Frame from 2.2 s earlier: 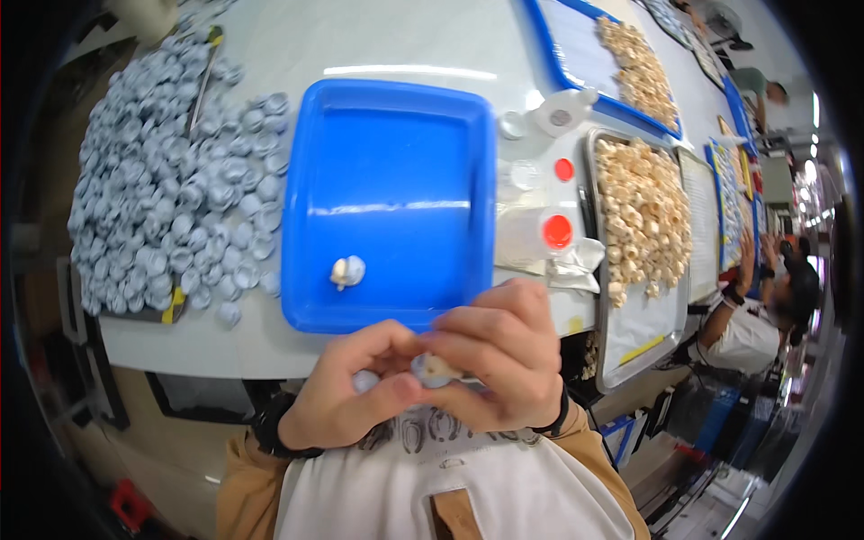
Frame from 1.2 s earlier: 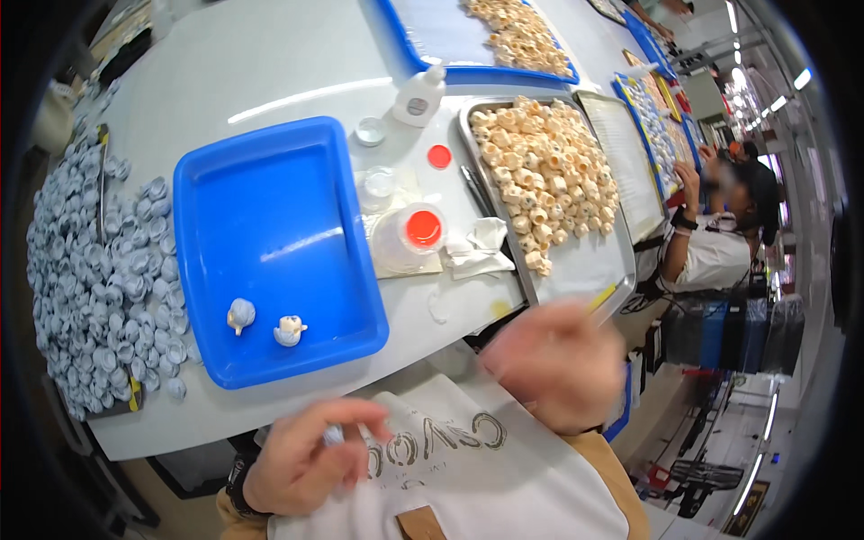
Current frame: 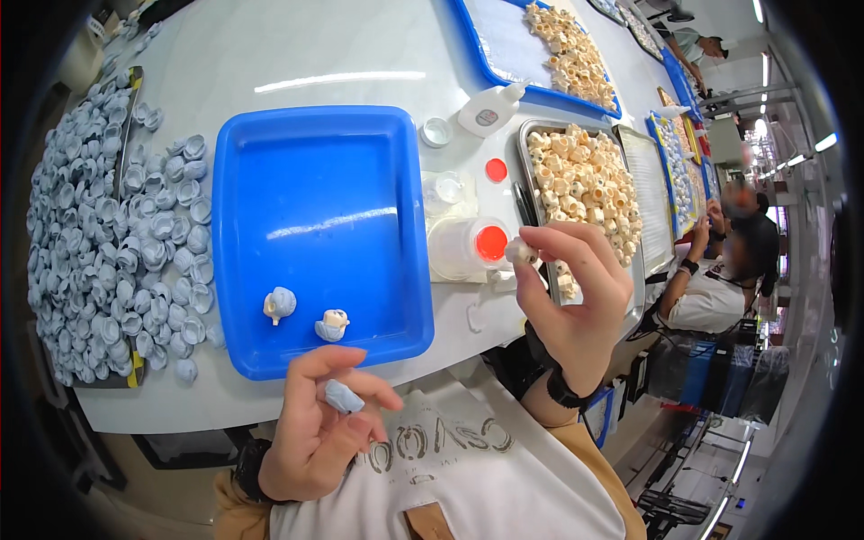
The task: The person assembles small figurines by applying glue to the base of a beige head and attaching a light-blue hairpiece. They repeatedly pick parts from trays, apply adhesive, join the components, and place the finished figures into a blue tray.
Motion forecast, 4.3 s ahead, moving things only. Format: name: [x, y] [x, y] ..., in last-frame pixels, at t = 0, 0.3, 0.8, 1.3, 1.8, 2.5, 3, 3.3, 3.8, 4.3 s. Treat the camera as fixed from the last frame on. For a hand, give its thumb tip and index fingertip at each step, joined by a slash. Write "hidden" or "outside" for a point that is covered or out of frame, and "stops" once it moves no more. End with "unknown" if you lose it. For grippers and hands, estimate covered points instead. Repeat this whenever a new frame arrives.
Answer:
beige figurine head: [521, 251] [503, 247] [507, 249] [419, 405] [383, 390] [383, 330] [375, 290] stops
light-blue hairpiece: [342, 397] [356, 413] [353, 393] [382, 388] [369, 390] [381, 339] [380, 300] stops
metal tray of beige heads: [586, 223] [586, 223] [586, 223] [586, 223] [586, 223] [586, 223] [586, 223] [586, 223] [603, 256] [611, 265]
left hand: [360, 414]/[359, 360] [359, 437]/[375, 382] [339, 422]/[346, 361] [381, 415]/[364, 355] [383, 416]/[337, 330] [246, 423]/[146, 366] [202, 400]/[141, 352] [156, 395]/[102, 356] [146, 414]/[99, 360] [150, 406]/[94, 343]
right hand: [524, 266]/[535, 239] [510, 257]/[514, 232] [513, 261]/[523, 240] [426, 408]/[430, 381] [391, 425]/[382, 368] [387, 353]/[385, 302] [593, 327]/[612, 310] [598, 347]/[621, 340] [607, 352]/[626, 339] [646, 342]/[657, 322]

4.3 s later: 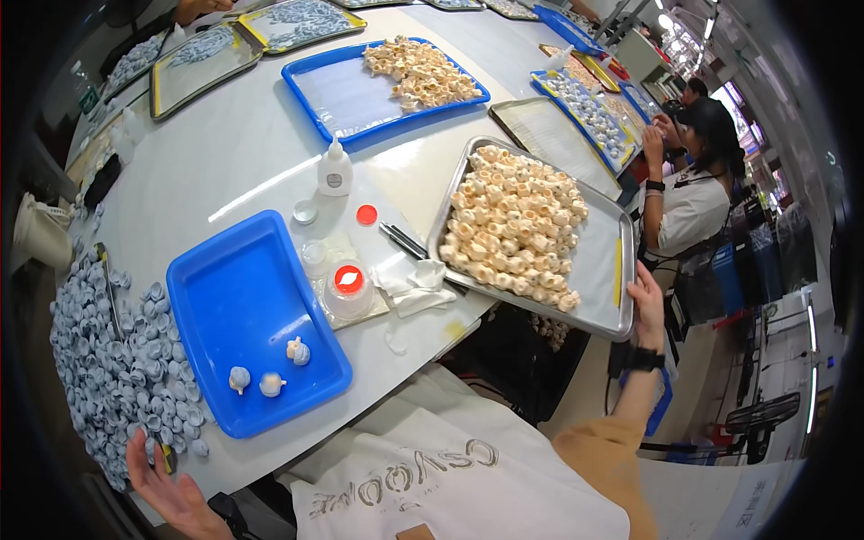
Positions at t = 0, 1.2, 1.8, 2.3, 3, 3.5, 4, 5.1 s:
metal tray of beige heads: [535, 236] [547, 193] [546, 191] [544, 197] [512, 221] [509, 224] [507, 220] [505, 238]
crumpled white tissue: [414, 286] [414, 286] [415, 294] [397, 296] [399, 292] [399, 292] [399, 292] [377, 276]
black and silver pens: [405, 243] [405, 243] [441, 263] [422, 250] [401, 246] [401, 246] [401, 246] [374, 237]
left hand: [172, 472]/[128, 439] [500, 334]/[485, 281] [498, 346]/[488, 276] [469, 339]/[450, 277] [471, 316]/[464, 282] [475, 293]/[470, 277] [467, 313]/[467, 275] [437, 321]/[419, 289]
right hand: [628, 285]/[633, 260] [628, 204]/[623, 184] [623, 194]/[617, 172] [619, 195]/[614, 174] [572, 151]/[560, 131] [560, 146]/[557, 125] [572, 318]/[550, 300] [600, 287]/[584, 270]

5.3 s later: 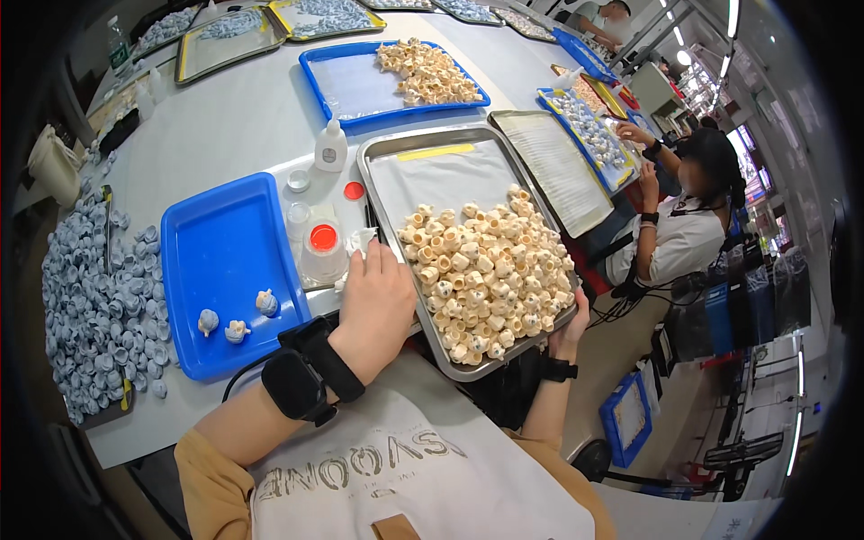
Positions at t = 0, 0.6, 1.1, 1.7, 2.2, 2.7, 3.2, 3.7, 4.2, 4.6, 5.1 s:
metal tray of beige heads: [473, 247] [463, 221] [448, 210] stops
crumpled white tissue: [358, 247] [361, 292] stops
clear glue container with red top: [323, 250] [323, 250] [323, 250] [323, 250] [323, 250] [323, 250] [323, 250] [323, 250] [323, 250] [323, 250] [335, 262]
handful of light-blue hairpieces: hidden hidden hidden [175, 398] [180, 402] [143, 460] [191, 404] [256, 378] [254, 394] [237, 366] [202, 377]
beige figurine head: hidden hidden hidden hidden hidden hidden [311, 347] [260, 361] [269, 373] [388, 239] [387, 245]
left hand: [402, 305]/[387, 269] [351, 474]/[346, 404] [203, 404]/[164, 356] [192, 393]/[161, 377] [183, 391]/[173, 394] [121, 431]/[139, 443] [177, 367]/[214, 362] [261, 382]/[283, 375] [259, 392]/[279, 383] [238, 367]/[256, 346] [194, 363]/[205, 348]
right hand: [579, 288]/[561, 272] [574, 254]/[552, 244] [526, 154]/[516, 137] [511, 179]/[511, 173] [508, 174]/[512, 165] [530, 146]/[528, 136] [330, 377]/[303, 361] [280, 387]/[255, 365] [293, 393]/[274, 345] [397, 230]/[371, 227] [395, 234]/[368, 235]

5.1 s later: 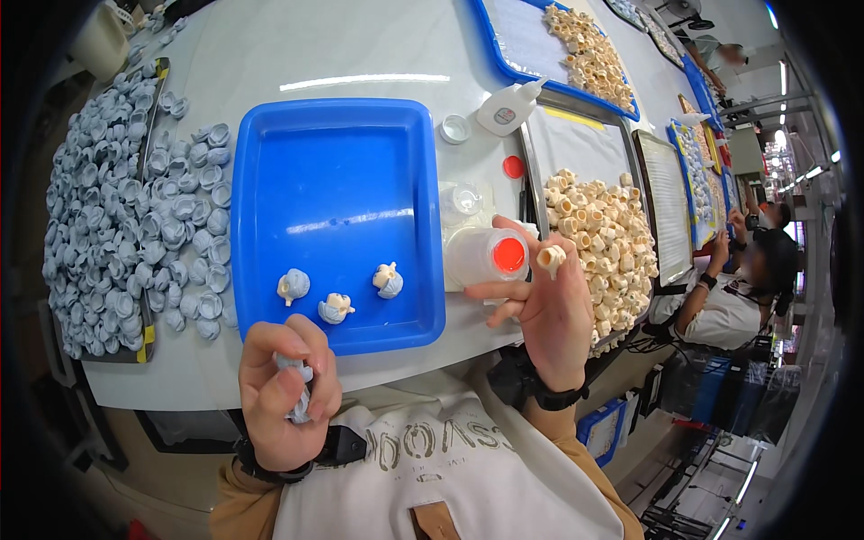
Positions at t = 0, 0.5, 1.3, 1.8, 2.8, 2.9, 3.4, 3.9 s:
handful of light-blue hairpieces: [296, 386] [311, 387] [313, 389] [321, 398] hidden hidden [317, 404] [306, 390]
beige figurine head: [551, 258] [566, 275] [522, 270] [532, 277] [388, 395] [389, 393] [412, 376] [375, 293]
light-blue hairpiece: hidden [317, 355] [329, 359] [341, 360] [383, 401] [383, 398] [399, 375] [373, 303]
left hand: [287, 370]/[298, 339] [270, 329]/[333, 328] [287, 342]/[343, 326] [306, 354]/[352, 330] [363, 355]/[394, 391] [363, 354]/[398, 375] [292, 371]/[335, 387] [312, 401]/[325, 361]
right hand: [570, 254]/[534, 238] [583, 273]/[553, 256] [526, 288]/[529, 254] [538, 293]/[548, 267] [398, 418]/[381, 371] [390, 414]/[381, 359] [378, 397]/[390, 345] [625, 267]/[632, 230]

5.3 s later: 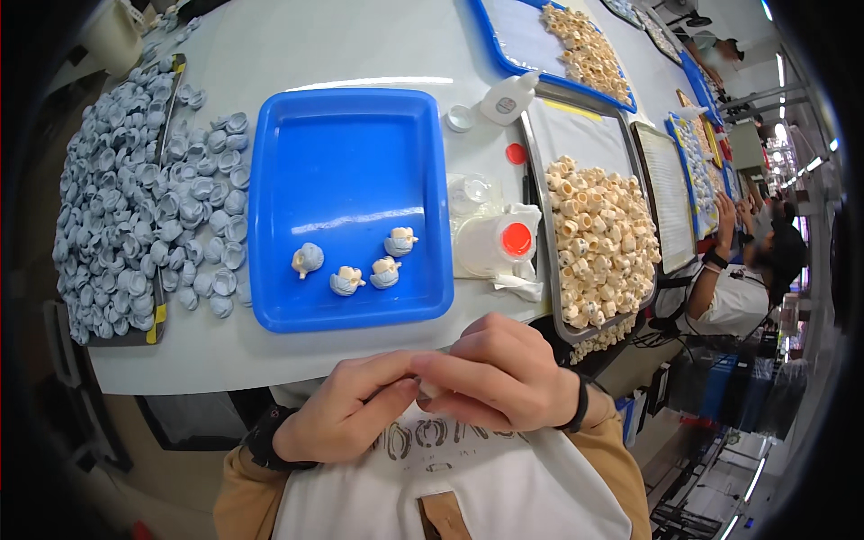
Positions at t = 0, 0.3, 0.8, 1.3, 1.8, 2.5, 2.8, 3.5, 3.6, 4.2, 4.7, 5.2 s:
handful of light-blue hairpieces: hidden hidden [362, 382] [356, 381] [351, 379] [346, 381] hidden hidden hidden [296, 377] hidden hidden
beige figurine head: [429, 387] [418, 366] [532, 244] [526, 244] [537, 278] [417, 375] [400, 348] [358, 267] stops
light-blue hairpiece: hidden hidden [408, 376] [410, 363] [407, 362] [404, 373] [394, 350] [363, 276] stops
light-blue hairpiece: hidden hidden hidden hidden hidden hidden hidden hidden hidden [281, 207] [285, 299] [317, 451]
beige figurine head: hidden hidden hidden hidden hidden hidden hidden hidden hidden hidden [494, 372] [542, 251]
left hand: [410, 390]/[446, 370] [419, 387]/[446, 369] [415, 403]/[412, 351] [413, 392]/[406, 340] [398, 388]/[400, 336] [402, 392]/[401, 349] [377, 355]/[398, 342] unknown
right hand: [436, 394]/[436, 367] [437, 381]/[429, 354] [538, 255]/[546, 229] [532, 254]/[540, 231] [525, 297]/[543, 267] [423, 404]/[412, 349] [387, 371]/[391, 311] [648, 229]/[645, 205] [673, 172]/[667, 158] [655, 168]/[659, 157] [506, 397]/[488, 365] [543, 263]/[552, 237]

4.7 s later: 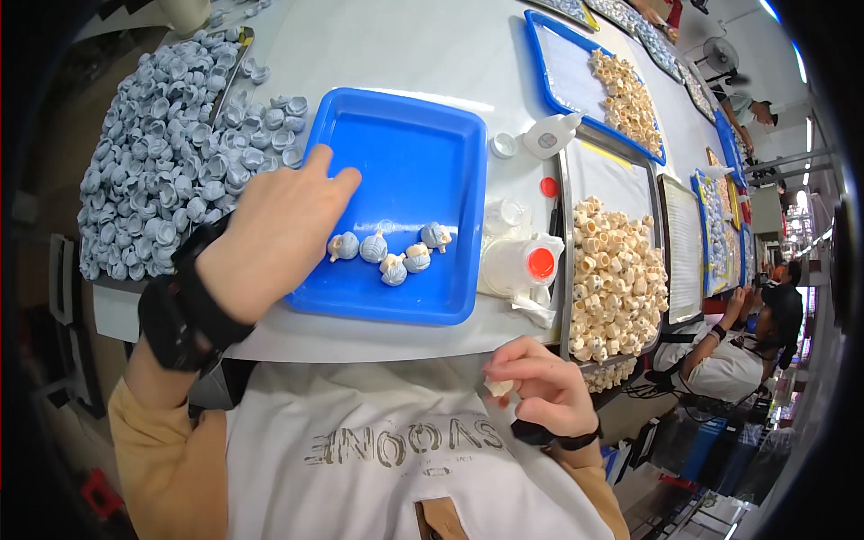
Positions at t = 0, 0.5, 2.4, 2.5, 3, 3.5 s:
handful of light-blue hairpieces: hidden hidden [338, 366] [344, 364] [342, 362] [285, 326]
light-blue hairpiece: [327, 276] [335, 421] [404, 365] [403, 359] [394, 362] [430, 285]
beige figurine head: [501, 385] [561, 278] [419, 366] [416, 359] [402, 364] [433, 293]
left hand: [318, 215]/[341, 179] [310, 431]/[356, 400] [402, 386]/[404, 329] [405, 377]/[396, 297] [389, 364]/[385, 285] [281, 321]/[276, 272]
right hand: [508, 411]/[496, 377] [561, 290]/[574, 266] [426, 389]/[422, 340] [415, 389]/[417, 331] [405, 380]/[405, 340] [431, 351]/[436, 289]

